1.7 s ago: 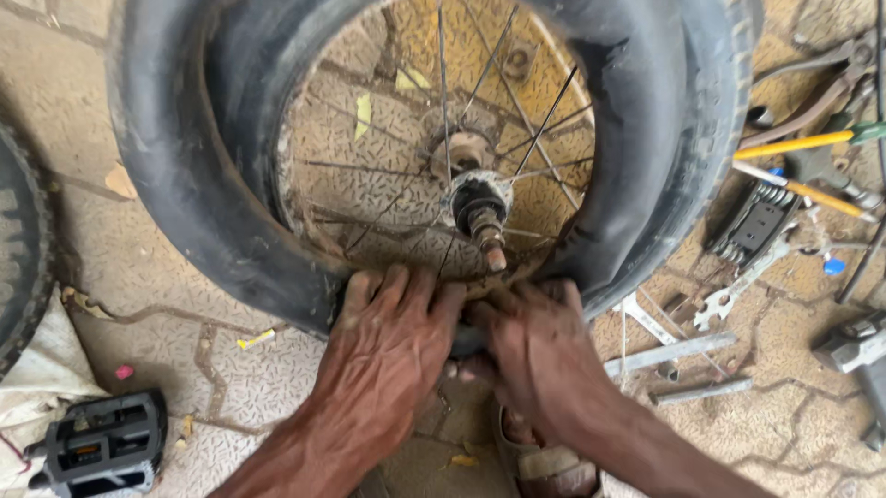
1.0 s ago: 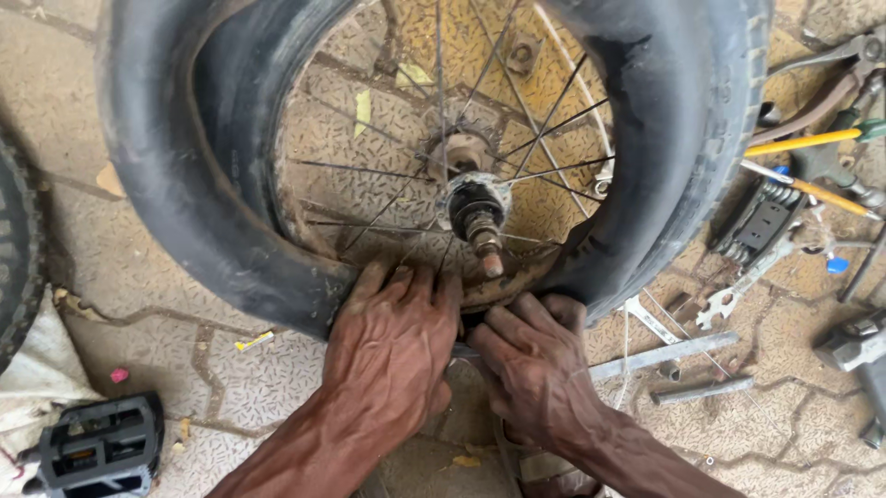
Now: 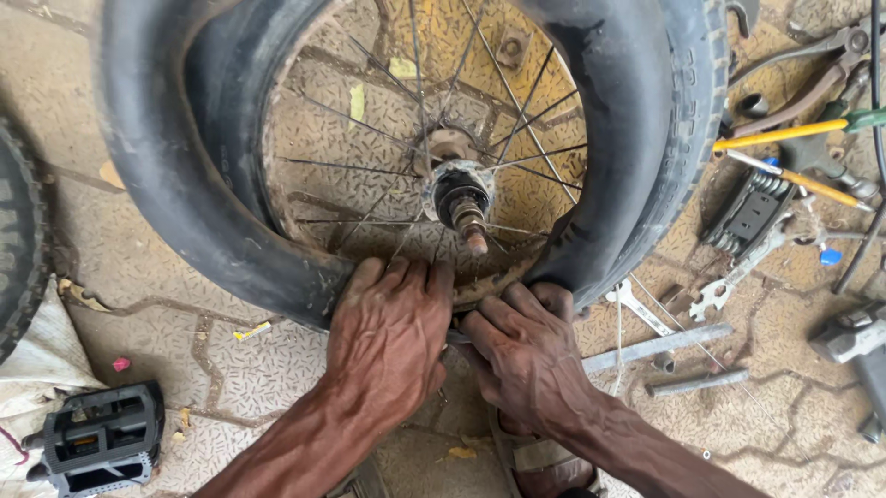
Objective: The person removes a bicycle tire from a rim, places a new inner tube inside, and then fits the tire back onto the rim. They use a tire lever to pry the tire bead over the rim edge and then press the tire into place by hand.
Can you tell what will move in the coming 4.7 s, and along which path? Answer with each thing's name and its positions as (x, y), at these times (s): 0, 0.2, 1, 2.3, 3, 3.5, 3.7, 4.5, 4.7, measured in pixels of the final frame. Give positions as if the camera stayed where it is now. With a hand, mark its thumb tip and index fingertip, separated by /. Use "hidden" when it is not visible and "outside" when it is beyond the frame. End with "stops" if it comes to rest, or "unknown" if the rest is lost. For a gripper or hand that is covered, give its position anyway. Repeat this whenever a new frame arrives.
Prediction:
small spoked bicycle wheel with tire: (454, 169) (459, 171) (471, 195) (449, 181) (462, 190) (464, 196) (470, 195) (470, 172) (491, 152)
black rubber inner tube: (626, 138) (635, 140) (672, 131) (621, 139) (615, 148) (614, 150) (621, 145) (615, 128) (642, 113)
left hand: (434, 365)/(437, 280) (432, 371)/(434, 283) (434, 359)/(437, 297) (420, 368)/(432, 315) (422, 347)/(430, 289) (436, 321)/(449, 319) (450, 313)/(462, 310) (401, 325)/(275, 328) (437, 300)/(313, 307)
right hand: (475, 358)/(473, 336) (472, 354)/(475, 336) (476, 367)/(480, 307) (469, 362)/(464, 305) (459, 379)/(464, 339) (489, 383)/(483, 342) (502, 374)/(494, 334) (495, 364)/(488, 334) (502, 365)/(494, 335)

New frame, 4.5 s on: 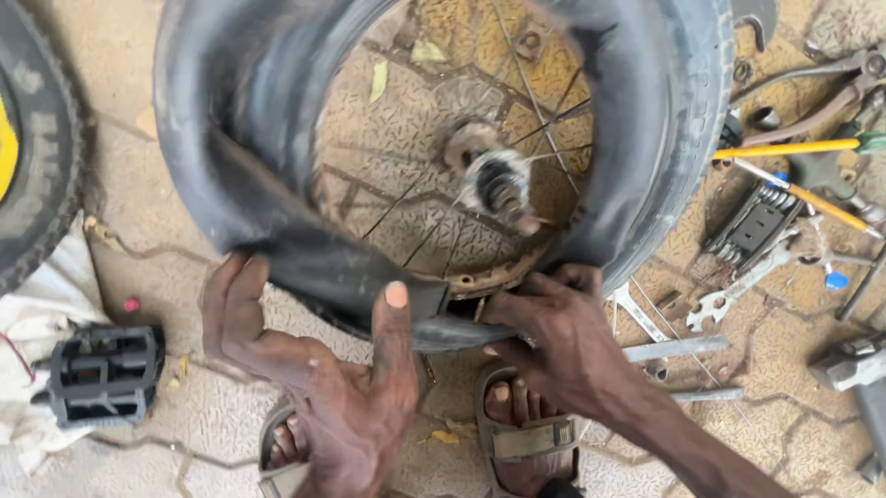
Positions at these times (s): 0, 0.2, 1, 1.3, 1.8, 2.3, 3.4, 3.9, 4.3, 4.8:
small spoked bicycle wheel with tire: (485, 163) (507, 145) (512, 143) (509, 152) (503, 171) (542, 191) (551, 190) (547, 189) (535, 181) (514, 179)
black rubber inner tube: (630, 131) (656, 118) (662, 102) (658, 120) (677, 123) (727, 144) (727, 160) (718, 162) (700, 153) (677, 155)
left hand: (402, 292)/(284, 270) (440, 278)/(321, 274) (442, 284)/(369, 275) (425, 291)/(400, 264) (336, 320)/(364, 274) (357, 325)/(382, 285) (360, 313)/(377, 278) (365, 312)/(385, 290) (460, 343)/(442, 277) (432, 358)/(462, 281)
right hand: (490, 353)/(486, 323) (497, 353)/(492, 324) (495, 346)/(466, 303) (481, 368)/(456, 316) (476, 358)/(464, 334) (479, 369)/(471, 337) (470, 369)/(486, 298) (480, 363)/(483, 294) (485, 350)/(473, 283) (505, 359)/(497, 291)

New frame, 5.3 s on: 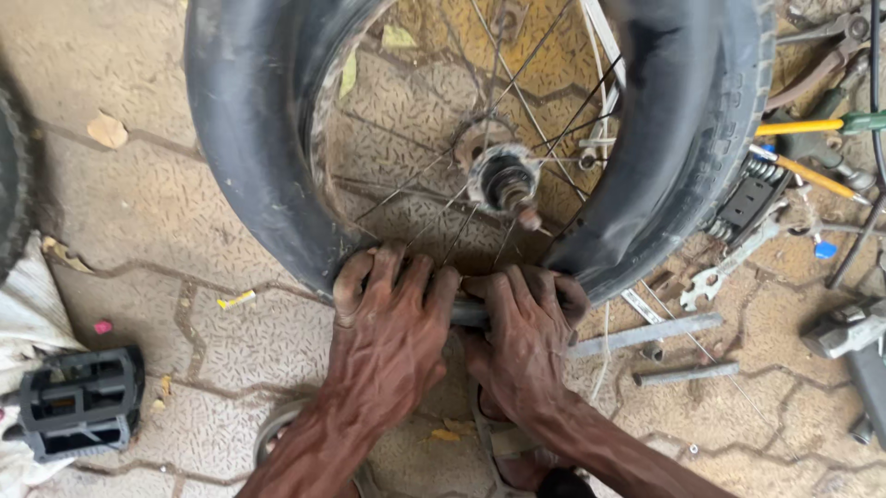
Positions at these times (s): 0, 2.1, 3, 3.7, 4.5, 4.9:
small spoked bicycle wheel with tire: (496, 166) outside outside outside outside (346, 57)
black rubber inner tube: (664, 131) hidden outside outside outside (485, 24)
flat screwdriver with dark red handle: hidden (508, 342) (563, 310) (875, 118) stops
long yellow screwdriver with green handle: (820, 125) (820, 125) (820, 125) (793, 118) outside outside
left hand: (428, 350)/(443, 271) (407, 247)/(408, 193) (340, 192)/(332, 150) (315, 196)/(303, 142) (328, 236)/(335, 179) (374, 263)/(379, 199)
right hand: (476, 343)/(480, 286) outside (563, 302)/(555, 291) (674, 135)/(676, 110) (651, 167)/(642, 156) (760, 117)/(753, 100)

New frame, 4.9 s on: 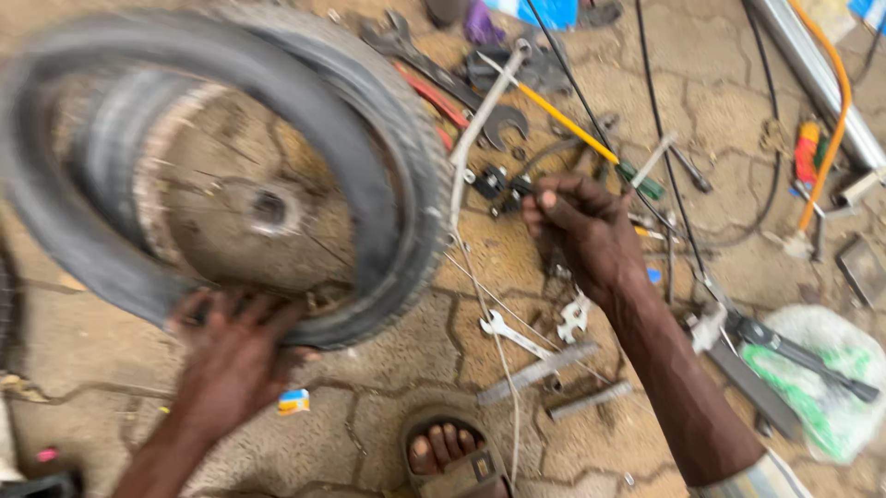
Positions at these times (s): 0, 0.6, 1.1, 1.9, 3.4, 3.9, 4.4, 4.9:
small spoked bicycle wheel with tire: (266, 208) (305, 194) (305, 190) (302, 195) (271, 193) (315, 185) (327, 179) (326, 173)
black rubber inner tube: (363, 173) (382, 132) (372, 123) (373, 136) (392, 123) (420, 79) (416, 73) (394, 76)
small metal valve nut: hidden (357, 235) (328, 274) hidden hidden hidden hidden hidden
left hand: (304, 357)/(302, 303) (321, 332)/(303, 287) (306, 330)/(282, 276) (307, 327)/(280, 282) (217, 322)/(257, 253) (361, 339)/(333, 276) (379, 296)/(367, 277) (386, 300)/(389, 280)
right hand: (544, 200)/(538, 191) (377, 233)/(356, 231) (349, 262)/(322, 260) (327, 279)/(304, 258) (389, 121)/(409, 59) (424, 265)/(382, 254) (446, 269)/(393, 239) (462, 248)/(404, 239)

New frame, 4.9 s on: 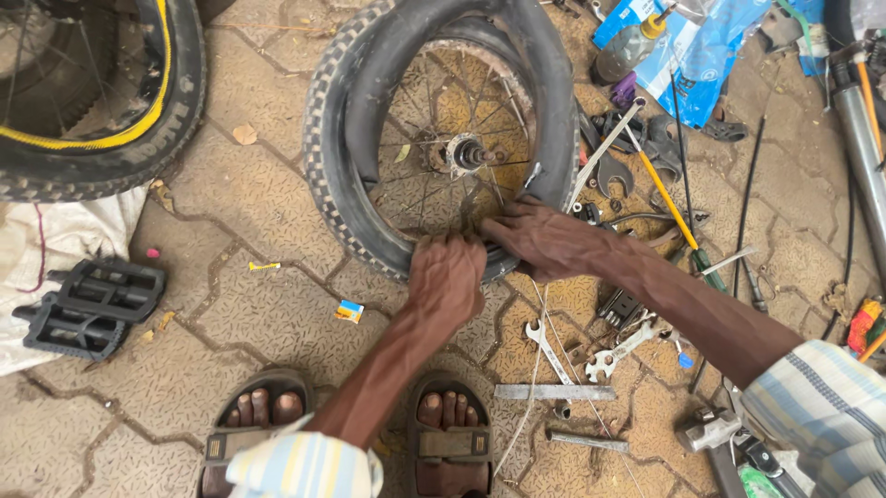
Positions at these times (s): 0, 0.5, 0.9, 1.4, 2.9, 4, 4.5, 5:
small spoked bicycle wheel with tire: (460, 154) (455, 156) (450, 156) (455, 159) (429, 158) (449, 159) stops
black rubber inner tube: (554, 104) (556, 118) (570, 120) (576, 109) (536, 121) (550, 134) (541, 141) (534, 144)
left hand: (455, 276)/(462, 262) (408, 271)/(425, 285) (347, 228)/(393, 176) (426, 273)/(429, 238) (347, 252)/(376, 211) (427, 280)/(447, 237) (410, 271)/(423, 264) (414, 279)/(424, 274)
right hand: (536, 264)/(492, 234) (479, 295)/(451, 255) (493, 282)/(470, 248) (504, 250)/(479, 230) (516, 241)/(482, 227) (514, 279)/(494, 238) (528, 262)/(492, 238) (510, 264)/(492, 253)

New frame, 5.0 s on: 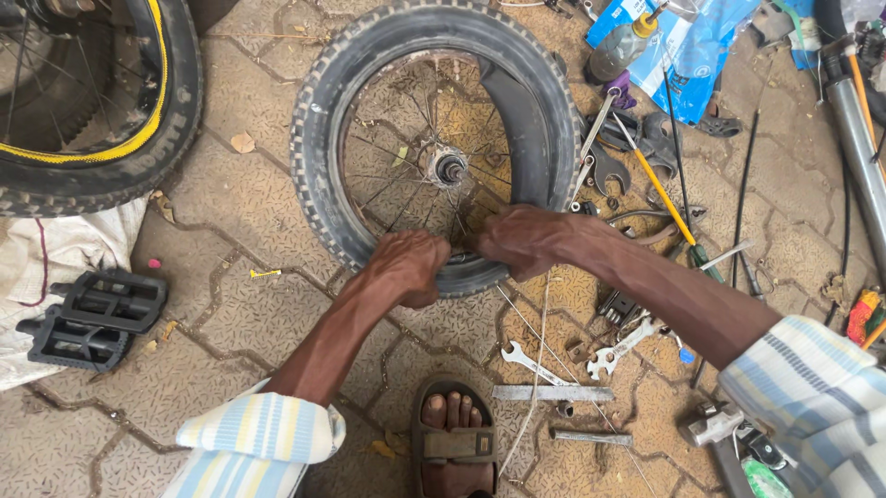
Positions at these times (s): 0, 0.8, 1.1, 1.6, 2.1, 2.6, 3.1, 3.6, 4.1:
small spoked bicycle wheel with tire: (444, 165) (421, 158) (444, 162) (450, 165) (451, 165) (443, 164) stops
black rubber inner tube: (529, 145) (480, 231) (481, 243) (488, 250) (484, 254) hidden hidden hidden hidden
left hand: (414, 282)/(423, 277) (348, 231)/(368, 207) (413, 286)/(438, 238) (431, 277)/(450, 234) (418, 279)/(447, 237) (387, 282)/(435, 250) (385, 280)/(425, 249) (409, 288)/(419, 275) (449, 280)/(452, 223)
right hand: (508, 265)/(491, 254) (507, 238)/(474, 212) (520, 227)/(488, 213) (556, 242)/(503, 222) (545, 230)/(510, 220) (523, 263)/(496, 238) (511, 269)/(480, 231) (500, 270)/(482, 256) (488, 237)/(479, 226)

